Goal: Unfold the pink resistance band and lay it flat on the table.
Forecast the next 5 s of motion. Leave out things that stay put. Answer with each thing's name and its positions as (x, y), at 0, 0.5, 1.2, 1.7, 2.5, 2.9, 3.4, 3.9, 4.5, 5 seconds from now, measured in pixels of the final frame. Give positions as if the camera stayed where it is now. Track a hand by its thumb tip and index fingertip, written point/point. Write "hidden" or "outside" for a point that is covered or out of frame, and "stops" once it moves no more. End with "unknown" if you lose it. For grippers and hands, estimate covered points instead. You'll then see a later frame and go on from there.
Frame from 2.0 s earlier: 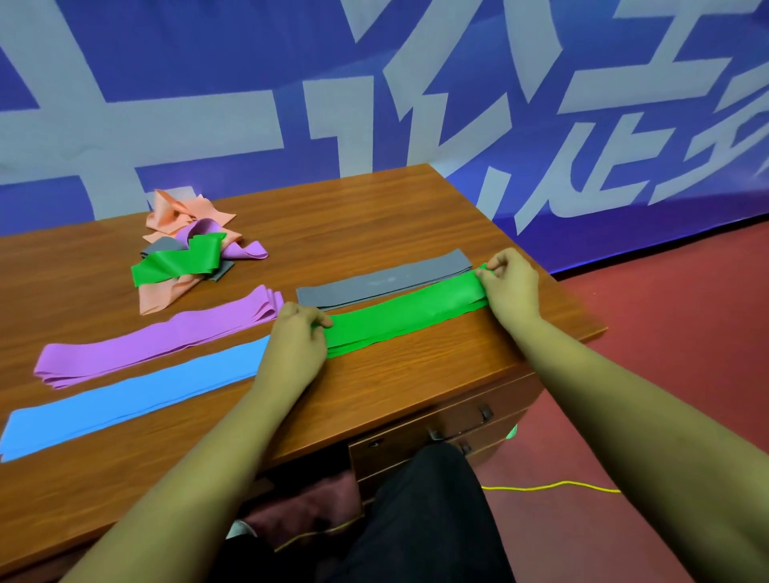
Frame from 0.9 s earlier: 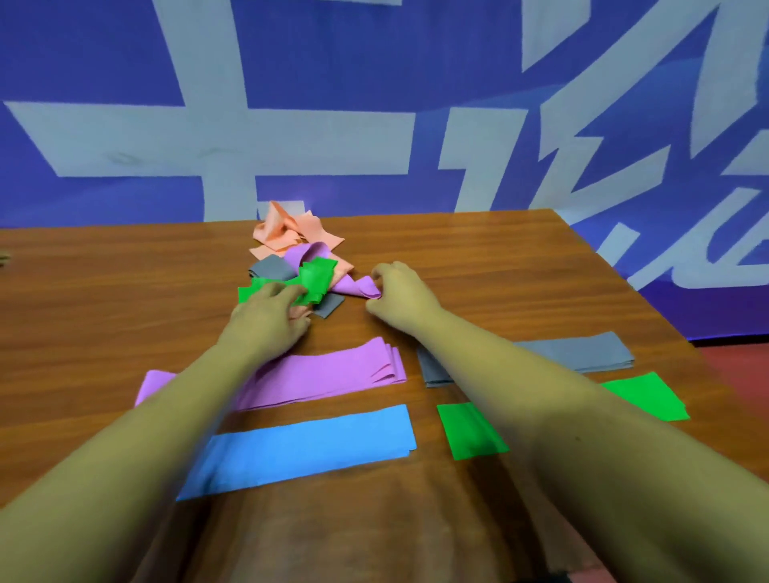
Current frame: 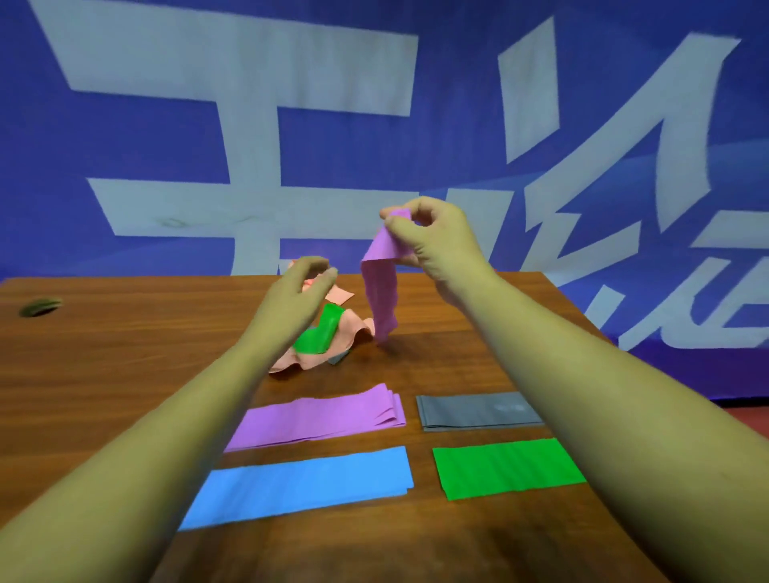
purple resistance band: (380, 274) (364, 323) (327, 427) (291, 425) (275, 421) (276, 424) (286, 427) stops
green resistance band: (320, 335) (320, 335) (320, 335) (320, 335) (320, 335) (320, 335) (320, 335) (303, 336) (296, 280) (325, 266)
left hand: (335, 269)/(334, 267) (376, 298)/(367, 284) (264, 478)/(265, 486) (172, 425)/(172, 418) (174, 420)/(169, 417) (178, 424)/(175, 417) (202, 379)/(203, 370) (268, 347)/(259, 336) (237, 278)/(237, 265) (294, 169)/(287, 149)
right hand: (387, 222)/(391, 228) (417, 216)/(423, 219) (435, 302)/(428, 310) (415, 359)/(416, 362) (380, 373)/(383, 382) (383, 389)/(386, 388) (374, 351)/(378, 349) (337, 337)/(337, 320) (345, 284)/(343, 277) (302, 185)/(304, 181)

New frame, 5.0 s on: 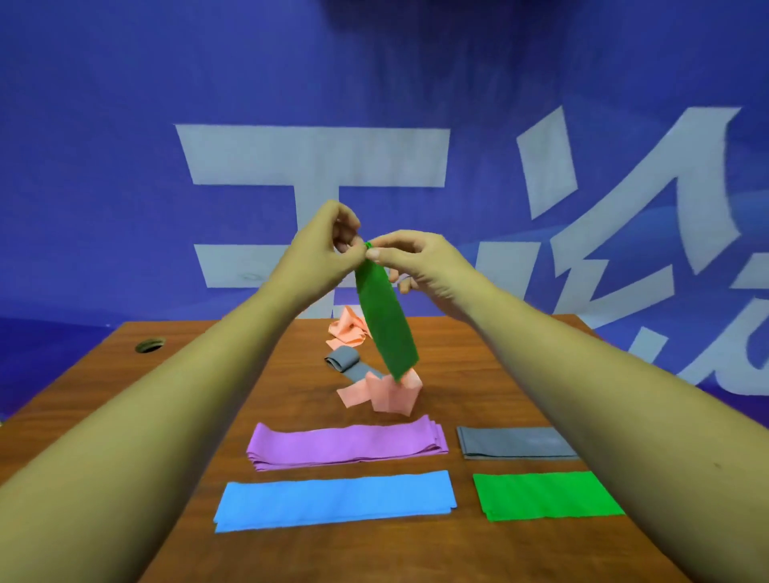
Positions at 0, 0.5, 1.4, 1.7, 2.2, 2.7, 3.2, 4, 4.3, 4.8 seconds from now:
green resistance band: (384, 313) (387, 334) (513, 405) (541, 435) (587, 486) (609, 506) (611, 500) (602, 510) stops
pink resistance band: (387, 392) (387, 392) (387, 392) (387, 392) (387, 392) (387, 392) (387, 392) (387, 392) (389, 386) (397, 353)
left hand: (363, 244)/(358, 230) (379, 205)/(371, 202) (502, 412)/(512, 403) (502, 481)/(508, 473) (477, 475)/(483, 476) (495, 477)/(501, 473) (497, 482)/(496, 471) (357, 392)/(353, 382) (352, 391)/(345, 387) (343, 333)/(341, 336)
right hand: (370, 255)/(369, 251) (400, 203)/(389, 203) (515, 273)/(522, 274) (592, 340)/(596, 339) (682, 443)/(681, 444) (680, 466)/(689, 471) (679, 481)/(688, 474) (435, 392)/(439, 376) (413, 383)/(408, 376) (440, 327)/(439, 325)

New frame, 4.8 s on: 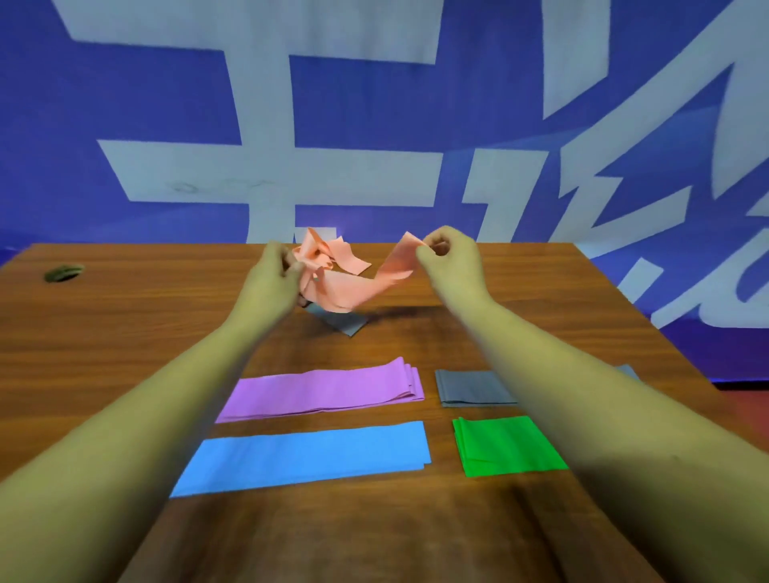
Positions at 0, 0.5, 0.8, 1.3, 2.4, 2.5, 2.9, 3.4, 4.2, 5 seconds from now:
pink resistance band: (357, 290) (461, 300) (648, 476) hidden hidden hidden hidden (556, 422) (541, 332) (554, 379)
left hand: (297, 260)/(294, 265) (457, 211)/(444, 196) (547, 230)/(557, 173) (515, 205)/(528, 138) (489, 331)/(495, 308) (488, 332)/(494, 309) (486, 456)/(483, 399) (387, 371)/(393, 365) (421, 338)/(423, 326) (334, 268)/(337, 256)
right hand: (422, 254)/(420, 252) (473, 281)/(463, 279) (546, 279)/(531, 294) (519, 286)/(498, 308) (504, 255)/(484, 271) (495, 277)/(484, 275) (557, 238)/(553, 225) (589, 315)/(591, 309) (583, 330)/(586, 332) (358, 273)/(358, 259)

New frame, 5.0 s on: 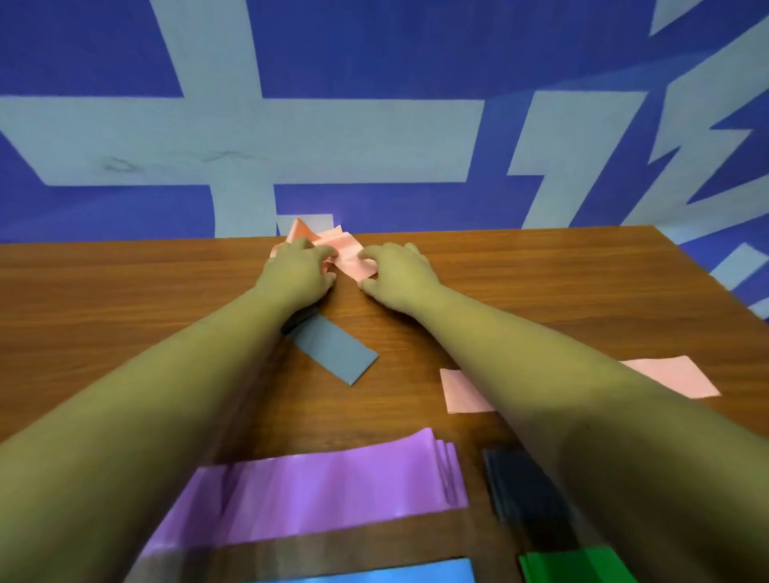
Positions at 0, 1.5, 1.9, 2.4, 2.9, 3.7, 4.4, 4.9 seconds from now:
pink resistance band: (346, 252) hidden hidden hidden hidden hidden (678, 523) (607, 415)
pink resistance band: (300, 236) (311, 389) (329, 346) stops

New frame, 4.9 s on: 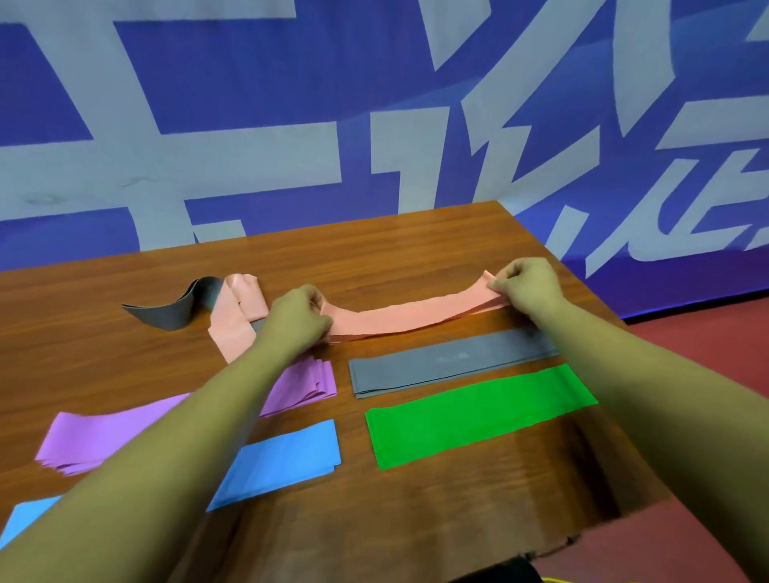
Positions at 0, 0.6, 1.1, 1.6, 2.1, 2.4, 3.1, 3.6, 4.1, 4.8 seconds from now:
pink resistance band: (236, 313) (236, 313) (236, 313) (231, 323) (230, 323) (195, 257) (102, 360) (174, 355) (351, 289) (402, 312)
left hand: (322, 324)/(323, 313) (322, 324)/(324, 319) (302, 303)/(303, 299) (232, 337)/(214, 333) (225, 335)/(219, 334) (175, 255)/(162, 255) (82, 186)/(166, 193) (230, 299)/(243, 280) (238, 357)/(252, 349) (316, 321)/(308, 324)
right hand: (487, 282)/(495, 284) (487, 281)/(491, 286) (468, 278)/(474, 269) (247, 341)/(275, 339) (255, 347)/(256, 343) (235, 263)/(232, 265) (107, 110)/(106, 119) (219, 138)/(231, 152) (484, 193)/(484, 205) (486, 273)/(486, 285)

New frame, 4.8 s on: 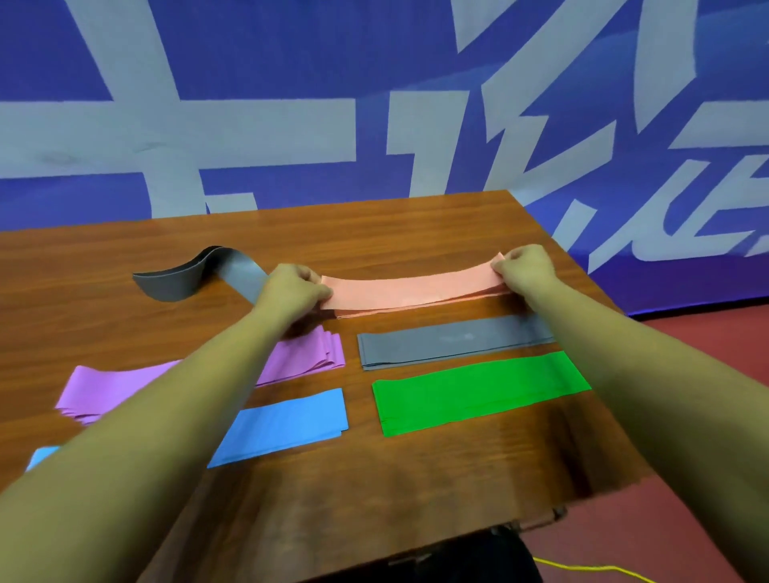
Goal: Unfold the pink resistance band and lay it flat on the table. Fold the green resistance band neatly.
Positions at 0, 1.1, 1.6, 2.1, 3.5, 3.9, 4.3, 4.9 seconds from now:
pink resistance band: (412, 291) (437, 294) stops
gray resistance band: (207, 266) (236, 269) (235, 250) (267, 257) (423, 297) (454, 341) (456, 336) (462, 342)
left hand: (327, 295)/(320, 297) (227, 298)/(226, 265) (165, 277)/(172, 243) (152, 144)/(201, 137) (312, 340)/(313, 332) (357, 347)/(357, 332) (374, 344)/(367, 326) (389, 367)/(389, 364)
right hand: (495, 258)/(494, 270) (254, 296)/(275, 281) (262, 236)/(257, 231) (161, 70)/(143, 3) (545, 238)/(561, 239) (547, 299)/(552, 303) (541, 307)/(551, 305) (495, 355)/(488, 341)

